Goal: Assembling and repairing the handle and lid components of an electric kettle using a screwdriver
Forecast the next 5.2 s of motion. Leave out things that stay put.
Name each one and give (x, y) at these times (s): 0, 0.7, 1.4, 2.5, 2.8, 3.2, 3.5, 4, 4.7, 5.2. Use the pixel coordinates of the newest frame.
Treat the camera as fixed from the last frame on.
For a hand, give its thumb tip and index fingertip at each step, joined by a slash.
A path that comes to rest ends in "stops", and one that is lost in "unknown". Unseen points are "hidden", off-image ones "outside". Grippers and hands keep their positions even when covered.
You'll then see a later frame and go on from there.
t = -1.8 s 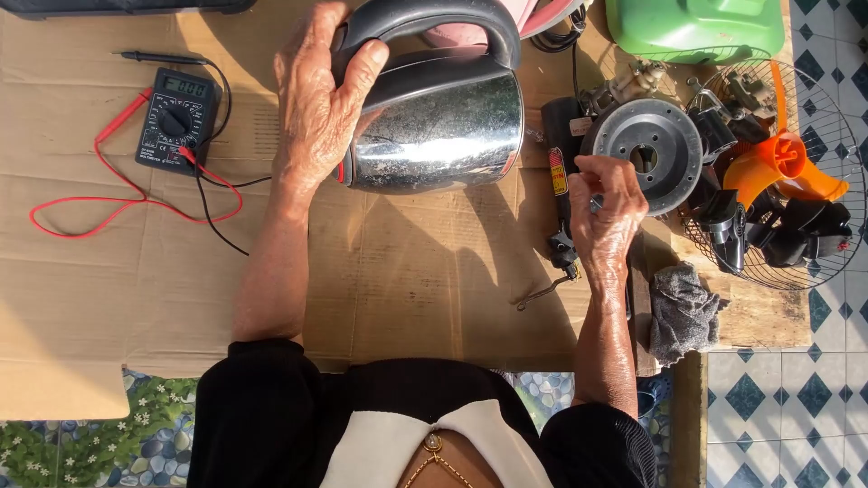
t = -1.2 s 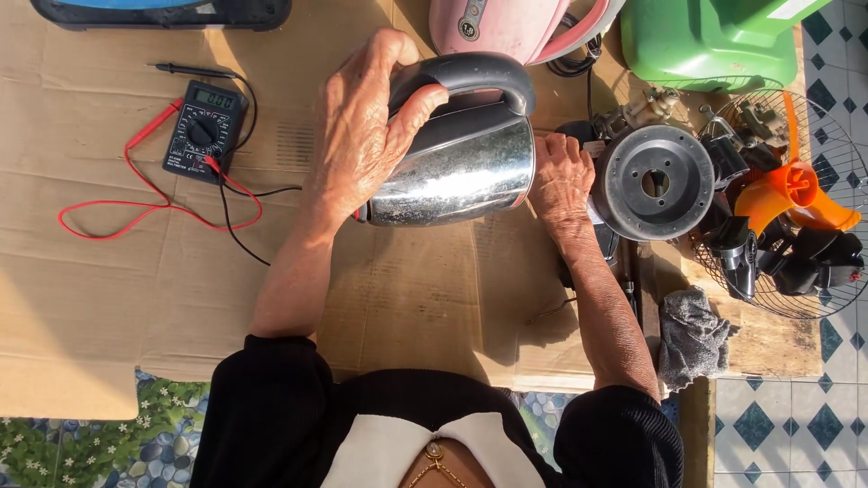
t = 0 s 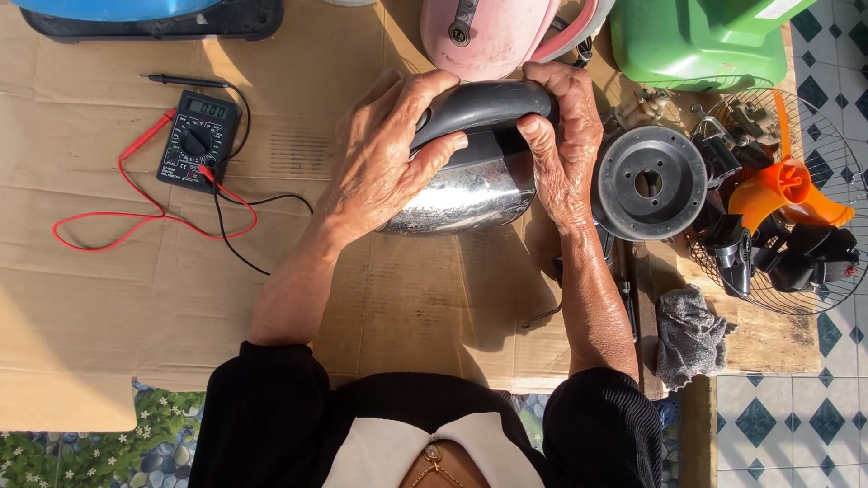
steel electric kettle with black handle: (458, 165) (434, 151) (410, 138) (410, 135) (414, 140) (418, 147) (420, 150) (423, 156) stops
clear-handled tester screwdriver: hidden hidden (608, 141) (517, 175) (463, 187) (471, 194) (472, 209) (478, 201) (473, 233) (422, 257)
black kettle lid with red ring: hidden hidden (335, 195) (350, 194) (352, 203) (361, 217) (365, 220) (364, 234) (377, 233) (370, 235)
left hand: (466, 132)/(451, 83) (437, 102)/(414, 53) (388, 66)/(362, 27) (368, 56)/(346, 47) (389, 69)/(378, 34) (412, 89)/(400, 42) (420, 91)/(404, 47) (429, 106)/(412, 58) (435, 101)/(413, 56) (421, 97)/(409, 46)
right hand: (532, 122)/(529, 73) (536, 153)/(546, 147) (648, 144)/(650, 141) (562, 194)/(570, 181) (509, 203)/(512, 190) (512, 208)/(517, 193) (505, 229)/(515, 216) (517, 206)/(517, 194) (496, 259)/(502, 241) (417, 305)/(424, 292)

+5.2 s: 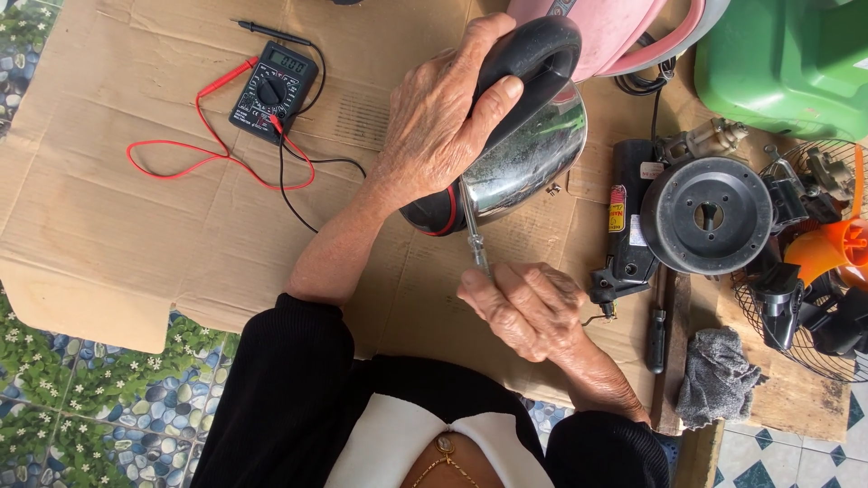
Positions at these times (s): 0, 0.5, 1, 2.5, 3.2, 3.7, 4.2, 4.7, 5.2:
steel electric kettle with black handle: (496, 141) (497, 152) (493, 139) (496, 112) (485, 114) (489, 110) (491, 105) (501, 118) (494, 95)
clear-handled tester screwdriver: (476, 241) (543, 221) (546, 186) (585, 201) (579, 187) (601, 151) (601, 147) (643, 110) (569, 126)
black kettle lid with red ring: (430, 209) (428, 217) (431, 197) (457, 174) (447, 171) (456, 179) (449, 185) (453, 140) (442, 149)
left hand: (516, 79)/(510, 28) (520, 115)/(531, 48) (515, 99)/(538, 49) (485, 38)/(470, 56) (473, 37)/(463, 52) (489, 50)/(484, 66) (465, 44)/(491, 72) (431, 51)/(481, 35) (452, 44)/(466, 25)
right hand: (461, 287)/(471, 275) (582, 244)/(573, 222) (601, 190)/(579, 192) (502, 188)/(479, 201) (496, 188)/(462, 198) (464, 195)/(468, 147) (463, 189)/(469, 141) (461, 126)/(471, 94) (438, 166)/(443, 105)

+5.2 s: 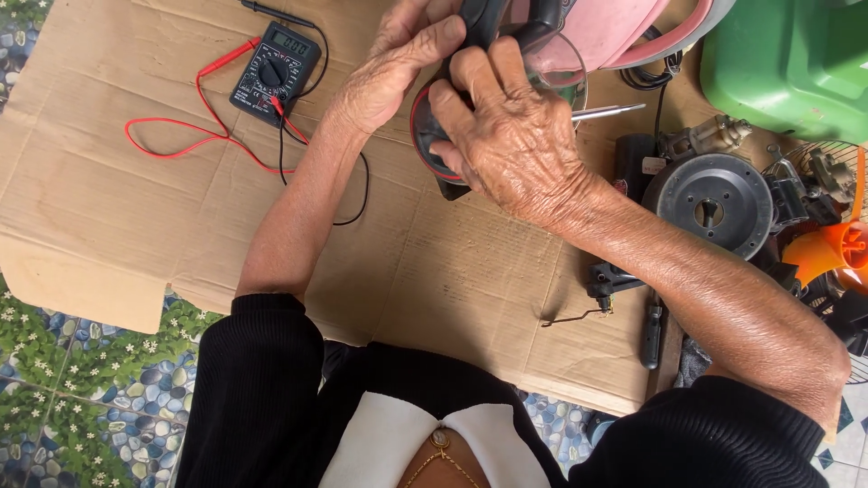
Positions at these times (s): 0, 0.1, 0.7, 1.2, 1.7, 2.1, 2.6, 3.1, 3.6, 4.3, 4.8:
steel electric kettle with black handle: (502, 81) (499, 83) (465, 102) (468, 121) (461, 126) (450, 137) (481, 144) stops
clear-handled tester screwdriver: (576, 115) (566, 116) (640, 157) (701, 172) (665, 155) (639, 158) (669, 168) (651, 157) (650, 163) (655, 158) (656, 158)
black kettle lid with red ring: (448, 136) (437, 137) (372, 140) (374, 121) hidden hidden hidden hidden hidden hidden hidden
left hand: (462, 26)/(476, 7) (465, 20)/(462, 7) (422, 33)/(399, 33) (434, 34)/(432, 4) (441, 35)/(423, 22) (439, 19)/outside (457, 22)/(446, 8) (451, 23)/(444, 2) (447, 21)/(439, 8) (456, 21)/(444, 5) (447, 22)/(437, 11)
right hand: (443, 153)/(450, 89) (432, 168)/(436, 99) (599, 163)/(596, 127) (745, 171)/(742, 170) (689, 153)/(707, 147) (676, 152)/(690, 147) (708, 165)/(719, 157) (687, 154)/(700, 149) (691, 164)/(697, 155) (699, 156)/(706, 149) (693, 152)/(704, 148)

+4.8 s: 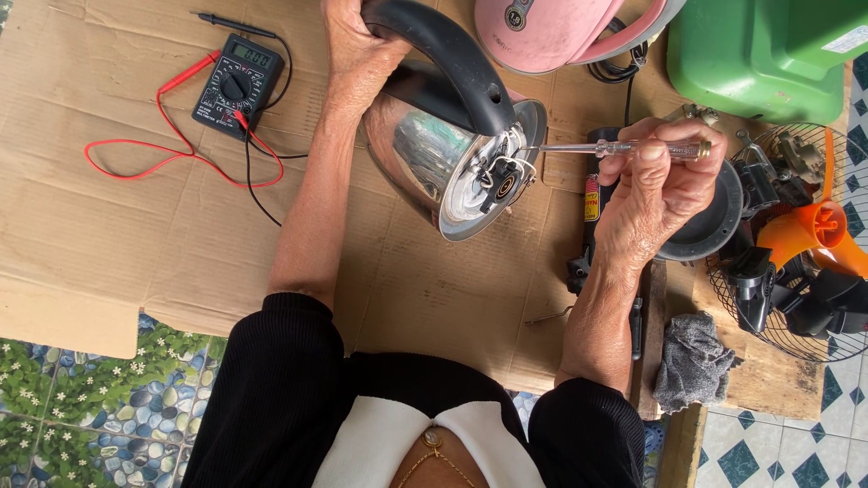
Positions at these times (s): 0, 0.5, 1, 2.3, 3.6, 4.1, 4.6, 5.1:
clear-handled tester screwdriver: (621, 149) (616, 156) (599, 168) (608, 187) (623, 196) (597, 184) (586, 182) (586, 181)
left hand: (407, 23)/(395, 13) (400, 22)/(387, 16) (414, 18)/(390, 14) (381, 31)/(374, 29) (409, 53)/(407, 42) (403, 31)/(375, 12) (390, 28)/(378, 19) (390, 31)/(378, 23)
right hand: (656, 142)/(667, 137) (644, 149)/(655, 148) (619, 174)/(640, 166) (623, 188)/(643, 183) (646, 197)/(665, 188) (596, 177)/(610, 169) (591, 173)/(606, 167) (589, 172)/(604, 166)

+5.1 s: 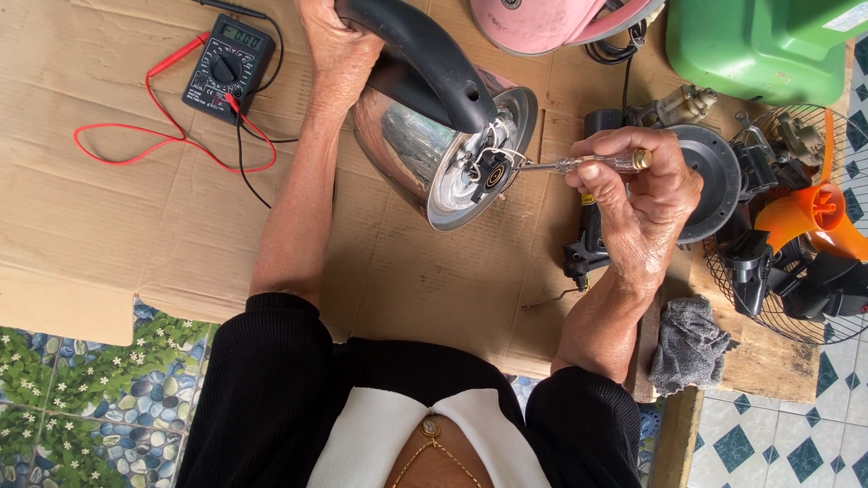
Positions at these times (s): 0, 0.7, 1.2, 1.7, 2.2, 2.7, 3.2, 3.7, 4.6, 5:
steel electric kettle with black handle: (441, 129) (461, 123) (457, 109) (452, 96) (448, 83) (461, 90) (461, 90) (464, 95) (467, 112) (467, 111)
clear-handled tester screwdriver: (583, 164) (650, 164) (653, 160) (621, 143) (591, 176) (556, 231) (555, 202) stops
black kettle lid with red ring: hidden (351, 56) (390, 58) (425, 59) (458, 61) (478, 74) (478, 74) (480, 87) (494, 109) (495, 109)
left hand: (383, 12)/(370, 4) (454, 10)/(443, 12) unknown
right hand: (586, 156)/(602, 150) (656, 155)/(666, 150) (655, 146)/(668, 143) (613, 132)/(627, 133) (583, 161)/(582, 161) (540, 224)/(551, 198) (549, 233)/(547, 209) (565, 171)/(602, 133) (569, 126)/(592, 97) (567, 125)/(589, 96)

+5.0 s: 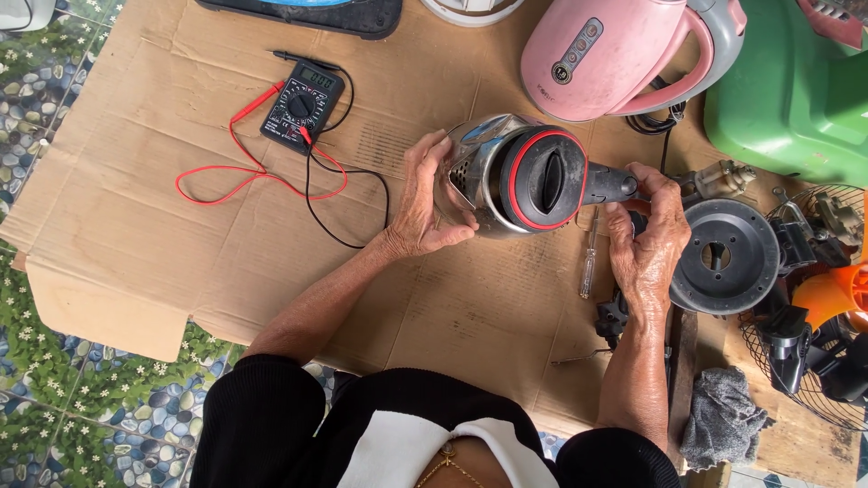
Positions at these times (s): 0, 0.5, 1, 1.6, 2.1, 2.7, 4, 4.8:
steel electric kettle with black handle: (518, 176) (519, 177) (516, 179) (517, 178) (519, 185) (528, 199) (529, 170) (522, 177)
black kettle lid with red ring: (547, 179) (545, 180) (539, 171) (540, 170) (543, 181) (546, 197) (555, 146) (545, 159)
left hand: (478, 240)/(447, 139) (483, 245)/(450, 135) (480, 251)/(452, 139) (483, 250)/(454, 143) (487, 256)/(456, 150) (505, 261)/(483, 148) (516, 200)/(501, 117) (505, 208)/(488, 110)
right hand: (611, 195)/(634, 171) (611, 197)/(633, 174) (612, 200)/(636, 176) (616, 197)/(637, 170) (618, 196)/(637, 168) (638, 203)/(643, 164) (594, 256)/(599, 251) (589, 294)/(602, 270)

